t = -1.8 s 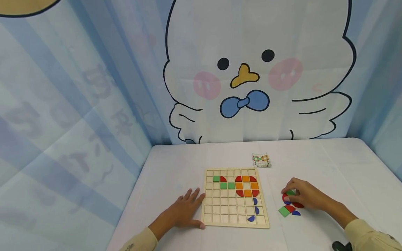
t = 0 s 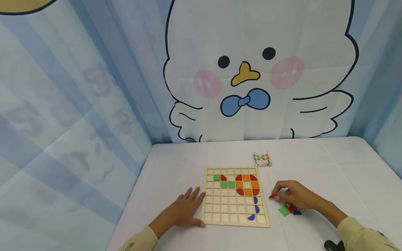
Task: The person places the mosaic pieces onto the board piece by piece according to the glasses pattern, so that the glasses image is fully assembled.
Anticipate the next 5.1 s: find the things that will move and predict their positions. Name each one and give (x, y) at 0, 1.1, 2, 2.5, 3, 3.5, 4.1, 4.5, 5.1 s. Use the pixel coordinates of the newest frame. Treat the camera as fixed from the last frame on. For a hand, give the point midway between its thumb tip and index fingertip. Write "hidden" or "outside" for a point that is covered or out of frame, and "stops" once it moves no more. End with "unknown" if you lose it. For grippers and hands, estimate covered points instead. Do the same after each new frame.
red quarter-circle piece: (273, 197) (235, 186) (214, 176) (210, 177) stops
right hand: (273, 196) (235, 185) (213, 176) (211, 176) (212, 178) (213, 179) (250, 180) (280, 189) (289, 194)

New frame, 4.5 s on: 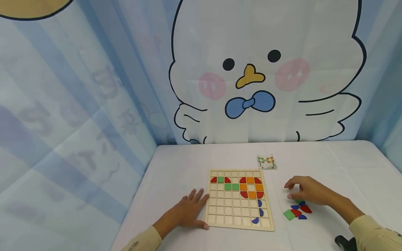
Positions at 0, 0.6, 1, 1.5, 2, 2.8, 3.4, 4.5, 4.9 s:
green square piece: (297, 198) (297, 197) (296, 198) (297, 198) (298, 198) (280, 189) (246, 188) (215, 185) (213, 186)
right hand: (285, 193) (294, 198) (294, 198) (295, 198) (295, 198) (276, 190) (244, 188) (216, 185) (214, 186)

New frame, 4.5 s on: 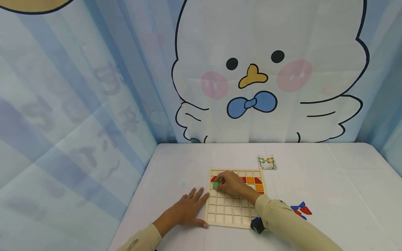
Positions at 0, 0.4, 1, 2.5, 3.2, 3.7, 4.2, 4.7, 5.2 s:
red quarter-circle piece: (306, 211) (306, 211) (306, 211) (306, 211) (305, 209) (305, 208) (291, 201) (263, 195) (241, 187)
right hand: (216, 184) (214, 185) (215, 185) (291, 202) (304, 209) (302, 208) (288, 201) (263, 195) (242, 188)

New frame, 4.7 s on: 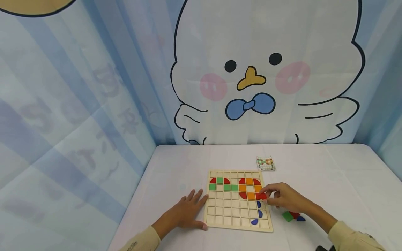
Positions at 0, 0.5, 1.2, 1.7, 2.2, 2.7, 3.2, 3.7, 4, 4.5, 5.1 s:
red quarter-circle piece: (262, 196) (240, 189) (218, 192) (213, 192) stops
right hand: (262, 197) (241, 190) (219, 192) (215, 194) (213, 194) (214, 194) (215, 194) (222, 190) (248, 190) (279, 212) (284, 218)

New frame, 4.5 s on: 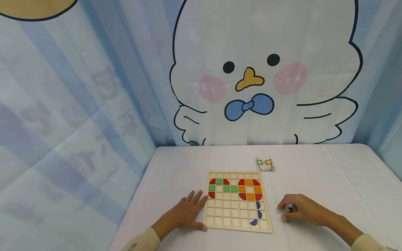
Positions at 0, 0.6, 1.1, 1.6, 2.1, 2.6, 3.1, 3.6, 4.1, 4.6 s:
green square piece: (287, 216) (286, 216) (287, 216) (281, 214) (260, 204) (242, 202) (228, 194) (220, 194) stops
right hand: (279, 212) (283, 218) (283, 218) (276, 217) (256, 205) (240, 201) (228, 196) (220, 195) stops

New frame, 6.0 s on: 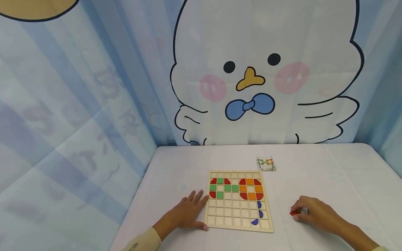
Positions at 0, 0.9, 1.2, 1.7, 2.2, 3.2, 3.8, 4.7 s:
red quarter-circle piece: (294, 213) (287, 206) (275, 202) (257, 196) (245, 196) (230, 192) stops
right hand: (292, 215) (280, 208) (268, 204) (250, 197) (243, 197) (229, 194) stops

